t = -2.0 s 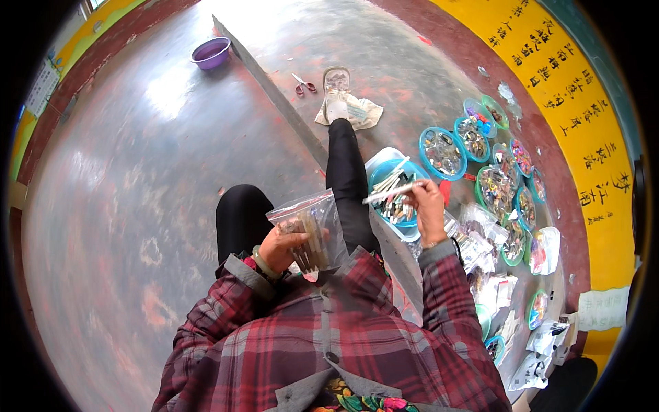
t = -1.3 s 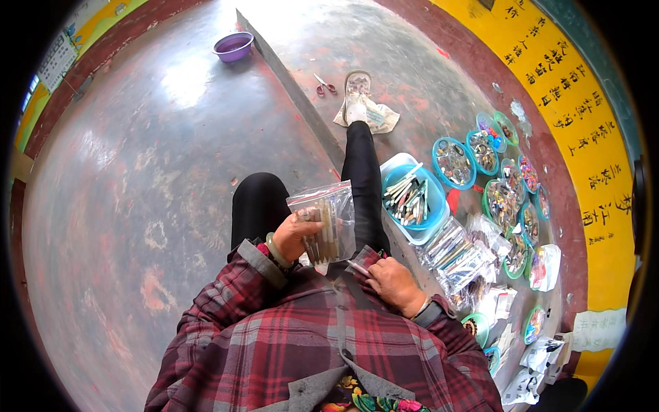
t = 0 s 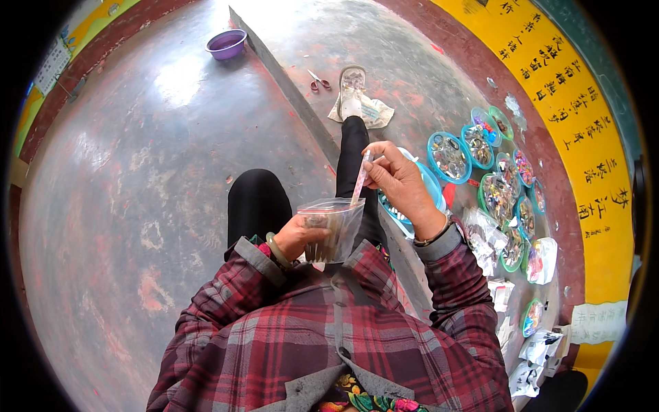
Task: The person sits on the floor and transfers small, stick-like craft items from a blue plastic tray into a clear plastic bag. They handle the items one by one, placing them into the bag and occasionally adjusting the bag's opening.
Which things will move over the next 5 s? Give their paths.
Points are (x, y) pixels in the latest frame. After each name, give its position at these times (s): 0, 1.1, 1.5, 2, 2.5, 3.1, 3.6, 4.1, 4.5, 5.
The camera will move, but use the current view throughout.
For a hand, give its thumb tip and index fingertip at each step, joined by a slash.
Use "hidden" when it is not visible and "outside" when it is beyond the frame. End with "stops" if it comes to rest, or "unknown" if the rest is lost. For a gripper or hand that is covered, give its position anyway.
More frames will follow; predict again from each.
white and pink pen: (360, 179) (339, 217) hidden hidden hidden hidden hidden hidden hidden hidden
white pen with dark band: hidden hidden hidden hidden hidden hidden hidden (433, 207) (432, 196) (400, 180)
left hand: (329, 232)/(340, 219) (323, 225)/(335, 210) (316, 225)/(331, 203) (317, 231)/(334, 210) (315, 231)/(332, 213) (320, 224)/(333, 217) (322, 223)/(333, 216) (323, 224)/(336, 212) (324, 232)/(337, 218) (327, 236)/(341, 225)
right hand: (365, 165)/(365, 155) (346, 195)/(344, 190) (344, 205)/(339, 199) (351, 193)/(353, 194) (354, 197)/(353, 196) (412, 196)/(411, 204) (406, 193)/(410, 198) (426, 204)/(422, 202) (421, 202)/(436, 176) (418, 163)/(432, 143)

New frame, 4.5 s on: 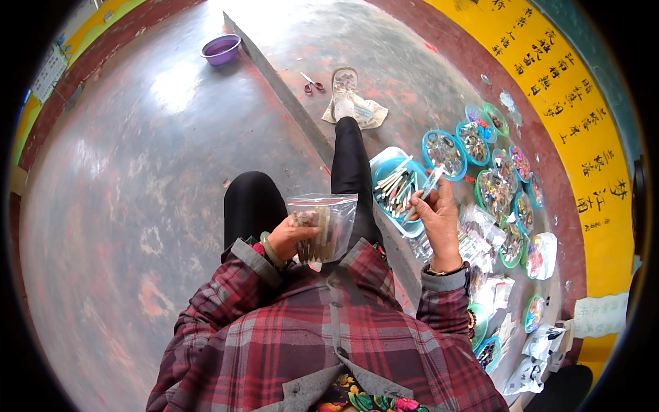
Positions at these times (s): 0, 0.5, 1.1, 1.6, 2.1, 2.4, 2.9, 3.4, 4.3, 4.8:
white pen with dark band: (424, 193) (389, 177) (358, 191) (347, 204) (347, 214) (347, 217) hidden hidden hidden hidden
right hand: (414, 198)/(428, 172) (407, 159)/(421, 139) (366, 172)/(371, 155) (352, 187)/(354, 181) (354, 191)/(353, 191) (352, 193)/(356, 192) (350, 199)/(360, 198) (350, 190)/(348, 187) (357, 187)/(352, 190) (349, 216)/(347, 203)

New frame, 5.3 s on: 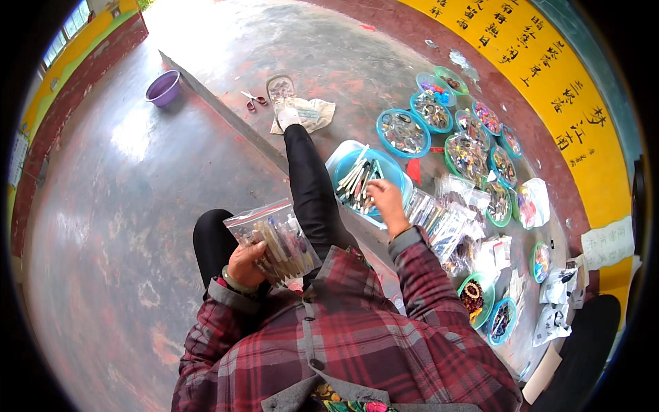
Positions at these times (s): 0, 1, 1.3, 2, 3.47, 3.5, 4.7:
clear zip bag of pens: (274, 243) (278, 242) (279, 242) (279, 243) (287, 248) stops
light blue pen: hidden hidden hidden (381, 178) (350, 165) (348, 164) (294, 189)
left hand: (262, 244)/(282, 227) (268, 243)/(286, 228) (270, 243)/(288, 227) (270, 243)/(289, 227) (278, 253)/(296, 235) (279, 253)/(297, 235) (283, 255)/(301, 240)
right hand: (368, 188)/(364, 187) (373, 186)/(375, 189) (373, 186)/(374, 190) (373, 191)/(375, 195) (364, 138)/(349, 129) (359, 140)/(346, 131) (298, 163)/(290, 141)

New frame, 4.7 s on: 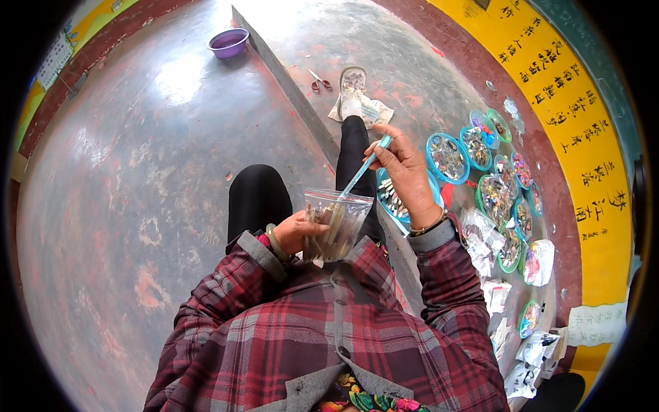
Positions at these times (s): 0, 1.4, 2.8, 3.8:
light blue pen: (364, 168) (372, 181) (373, 189) (349, 225)
right hand: (376, 147)/(375, 126) (375, 165)/(369, 146) (378, 174)/(379, 162) (356, 205)/(358, 201)

